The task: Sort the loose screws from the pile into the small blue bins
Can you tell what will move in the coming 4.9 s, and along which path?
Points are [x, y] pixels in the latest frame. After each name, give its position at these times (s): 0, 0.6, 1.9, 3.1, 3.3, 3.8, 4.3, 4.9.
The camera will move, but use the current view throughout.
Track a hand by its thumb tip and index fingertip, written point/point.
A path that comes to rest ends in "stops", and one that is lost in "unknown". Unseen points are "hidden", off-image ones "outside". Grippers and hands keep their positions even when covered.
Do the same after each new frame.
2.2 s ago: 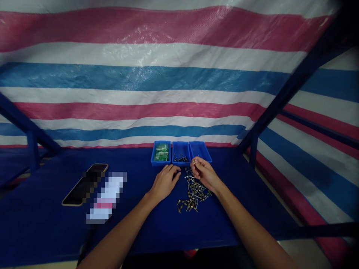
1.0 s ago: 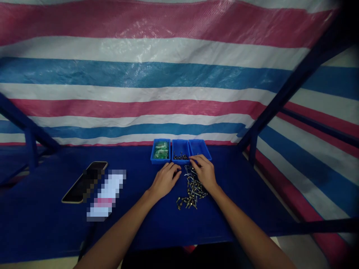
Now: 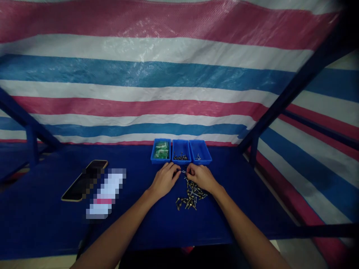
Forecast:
silver screw: [186, 173] [189, 162] [191, 163] [191, 160] [191, 160] [190, 163] [189, 161] [190, 158]
right hand: [189, 173]/[188, 173] [190, 165]/[189, 165] [191, 162]/[195, 164] [192, 161]/[190, 161] [191, 161]/[191, 162] [188, 164]/[192, 166] [190, 163]/[190, 166] [194, 160]/[193, 157]

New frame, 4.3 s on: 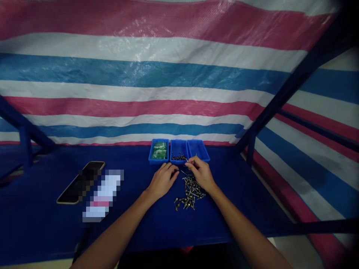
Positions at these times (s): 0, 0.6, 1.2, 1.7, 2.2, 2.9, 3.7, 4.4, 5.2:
right hand: [187, 163]/[188, 166] [192, 159]/[191, 157] [190, 160]/[190, 161] [190, 162]/[189, 161] [188, 156]/[183, 156] [182, 149]/[182, 149] [184, 158]/[186, 157] [186, 159]/[186, 159] [189, 161]/[190, 162]

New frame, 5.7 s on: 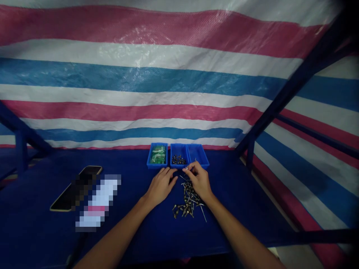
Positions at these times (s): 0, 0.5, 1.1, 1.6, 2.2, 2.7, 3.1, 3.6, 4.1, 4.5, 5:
silver screw: [186, 168] [187, 163] [191, 162] [196, 161] [197, 161] hidden hidden hidden hidden hidden hidden
silver screw: [183, 178] [183, 178] [183, 178] [183, 178] [183, 178] [183, 178] [181, 178] [184, 168] [192, 164] [194, 165] [189, 167]
right hand: [185, 169]/[188, 171] [190, 165]/[186, 164] [190, 164]/[189, 166] [196, 161]/[194, 168] [197, 160]/[195, 167] [184, 179]/[185, 179] [183, 178]/[181, 178] [187, 170]/[185, 168] [191, 164]/[190, 168] [191, 164]/[190, 165] [186, 169]/[189, 172]

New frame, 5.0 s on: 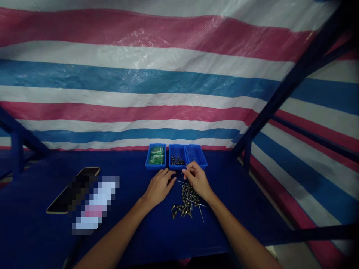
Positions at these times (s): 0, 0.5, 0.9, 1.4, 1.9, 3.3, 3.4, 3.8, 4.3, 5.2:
silver screw: [187, 167] [183, 171] [185, 169] [189, 165] [194, 162] hidden hidden hidden hidden hidden
silver screw: [182, 182] [182, 182] [182, 182] [182, 182] [182, 182] [184, 172] [183, 166] [184, 171] [185, 170] [182, 172]
right hand: [184, 169]/[188, 172] [184, 171]/[180, 172] [186, 169]/[181, 169] [187, 167]/[188, 170] [192, 162]/[192, 171] [185, 171]/[182, 170] [186, 171]/[181, 167] [185, 170]/[181, 170] [184, 171]/[187, 173] [182, 173]/[184, 176]

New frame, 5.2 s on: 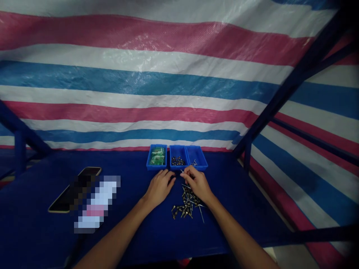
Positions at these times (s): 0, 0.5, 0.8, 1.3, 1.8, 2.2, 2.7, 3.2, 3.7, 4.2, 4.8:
silver screw: [182, 172] [187, 168] [195, 161] [196, 159] [198, 159] [199, 160] hidden hidden hidden hidden hidden
right hand: [182, 173]/[184, 176] [189, 166]/[187, 167] [193, 163]/[194, 167] [197, 160]/[195, 167] [198, 161]/[196, 166] [200, 161]/[198, 166] [201, 160]/[199, 166] [179, 180]/[184, 177] [183, 179]/[184, 179] [183, 178]/[185, 176] [184, 173]/[182, 173]

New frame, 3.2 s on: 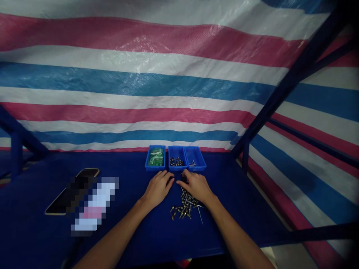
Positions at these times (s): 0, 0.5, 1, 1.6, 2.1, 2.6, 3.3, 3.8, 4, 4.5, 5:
silver screw: hidden hidden hidden [182, 173] [184, 167] [183, 173] [182, 176] [185, 171] [186, 169] [187, 164] [198, 159]
right hand: [178, 181]/[183, 177] [181, 179]/[182, 180] [182, 178]/[183, 177] [183, 174]/[181, 174] [186, 169]/[183, 167] [181, 173]/[185, 175] [180, 175]/[184, 177] [183, 172]/[186, 173] [184, 170]/[187, 172] [190, 165]/[186, 164] [197, 162]/[199, 161]

